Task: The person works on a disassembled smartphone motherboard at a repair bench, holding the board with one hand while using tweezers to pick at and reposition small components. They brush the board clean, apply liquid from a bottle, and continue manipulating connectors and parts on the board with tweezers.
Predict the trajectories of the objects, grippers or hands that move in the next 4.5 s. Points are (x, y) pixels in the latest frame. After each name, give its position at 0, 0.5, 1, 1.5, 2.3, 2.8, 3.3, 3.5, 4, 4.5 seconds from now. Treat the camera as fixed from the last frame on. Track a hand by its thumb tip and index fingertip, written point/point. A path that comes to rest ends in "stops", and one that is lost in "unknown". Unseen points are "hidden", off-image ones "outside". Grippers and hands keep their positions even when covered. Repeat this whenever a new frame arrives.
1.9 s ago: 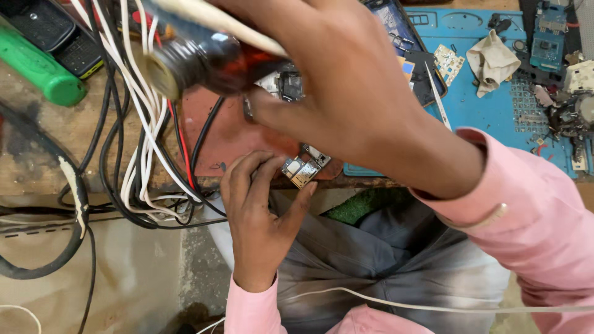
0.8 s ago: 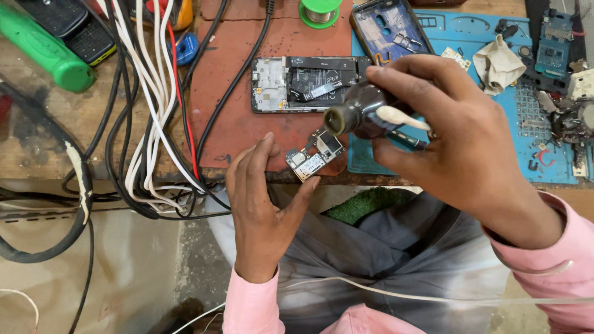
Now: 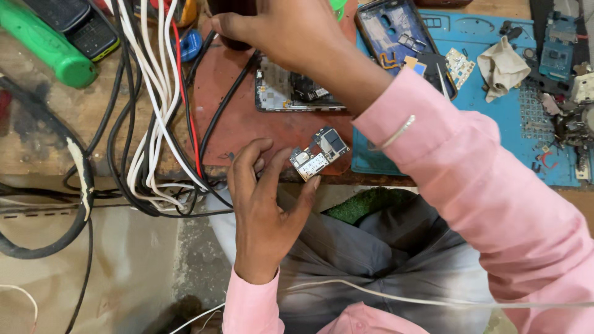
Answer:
dark brown bottle: (234, 19) (244, 35) stops
white and teal toothbrush: (376, 159) (347, 173) (356, 149) (345, 162) (337, 175) (346, 169) (353, 170) (355, 164) (356, 170) (355, 158)
smartphone motherboard: (319, 154) (315, 143) (318, 142) (317, 142) (318, 141) (317, 139) (313, 148) stops
right hand: (213, 18)/(241, 3) (348, 190)/(331, 164) (347, 165)/(334, 144) (342, 178)/(327, 158) (334, 185)/(317, 157) (348, 183)/(333, 157) (354, 182)/(342, 158) (358, 179)/(343, 154) (360, 183)/(349, 162) (353, 166)/(344, 145)

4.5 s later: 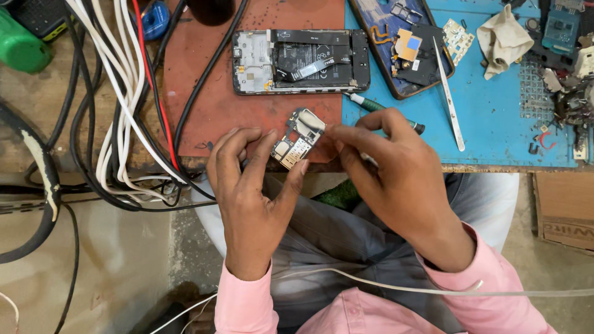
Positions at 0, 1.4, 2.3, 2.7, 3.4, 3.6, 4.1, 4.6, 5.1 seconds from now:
white and teal toothbrush: (345, 144) (332, 128) (450, 127) (509, 113) (428, 91) stops
smartphone motherboard: (298, 138) (294, 142) (298, 140) (298, 141) (298, 140) (296, 139) (282, 148) (280, 142) (290, 130)
metal tweezers: (448, 95) (448, 95) (448, 95) (448, 95) (448, 95) (448, 95) (450, 93) (552, 74) (416, 139)
left hand: (301, 165)/(273, 134) (299, 167)/(273, 137) (300, 167)/(272, 135) (301, 169)/(275, 137) (301, 167)/(272, 134) (296, 165)/(269, 131) (270, 167)/(241, 140) (266, 120)/(266, 106) (291, 158)/(257, 134)
right hand: (344, 152)/(334, 130) (322, 139)/(310, 115) (445, 134)/(449, 118) (507, 145)/(514, 117) (439, 115)/(439, 95) (463, 105)/(468, 96) (448, 93)/(462, 86) (547, 88)/(564, 58) (389, 150)/(378, 124)

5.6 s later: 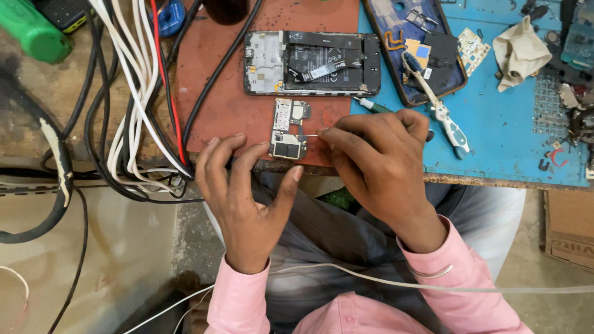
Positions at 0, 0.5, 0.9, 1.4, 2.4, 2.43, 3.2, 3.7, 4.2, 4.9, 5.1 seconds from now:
left hand: (296, 167)/(263, 148) (291, 161)/(263, 135) (295, 158)/(266, 134) stops
right hand: (331, 147)/(327, 134) (318, 150)/(316, 134) (321, 150)/(317, 133) (323, 153)/(319, 137) (321, 152)/(318, 137) (321, 151)/(319, 137) (321, 154)/(318, 139) (321, 150)/(320, 136) stops

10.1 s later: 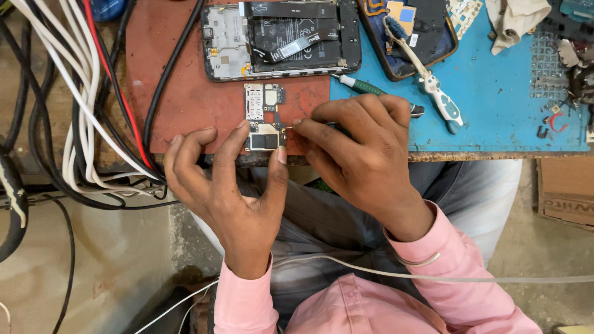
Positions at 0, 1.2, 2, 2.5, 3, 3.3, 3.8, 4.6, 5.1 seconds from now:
metal tweezers: (353, 120) (349, 118) (351, 118) (352, 119) (358, 119) (440, 161) (400, 153) (363, 180) (341, 170)
right hand: (300, 142)/(300, 125) (301, 138)/(300, 124) (302, 142)/(300, 124) (302, 141)/(301, 125) (315, 138)/(320, 118) (430, 150)/(389, 109) (360, 141)/(353, 131) (333, 169)/(330, 149) (312, 160)/(307, 145)

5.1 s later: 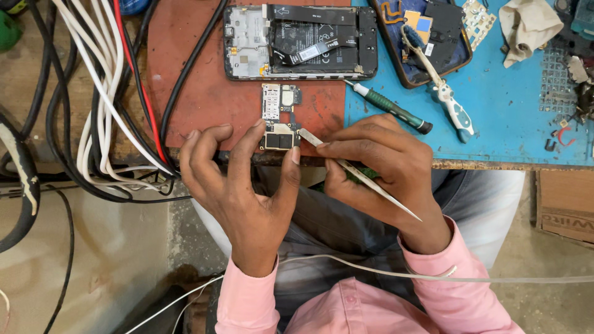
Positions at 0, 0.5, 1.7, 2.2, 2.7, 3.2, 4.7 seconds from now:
metal tweezers: (358, 173) (359, 166) (433, 103) (327, 219) (349, 206) (361, 125) (364, 116)
left hand: (292, 153)/(261, 128) (292, 152)/(261, 130) (299, 151)/(262, 129) (295, 224)/(281, 207) (307, 212)/(292, 201) (307, 158)/(259, 129) (304, 139)/(262, 122)
right hand: (329, 162)/(327, 147) (327, 153)/(327, 134) (410, 116)/(368, 130) (324, 235)/(312, 200) (335, 217)/(324, 194) (343, 141)/(327, 120) (334, 138)/(325, 111)

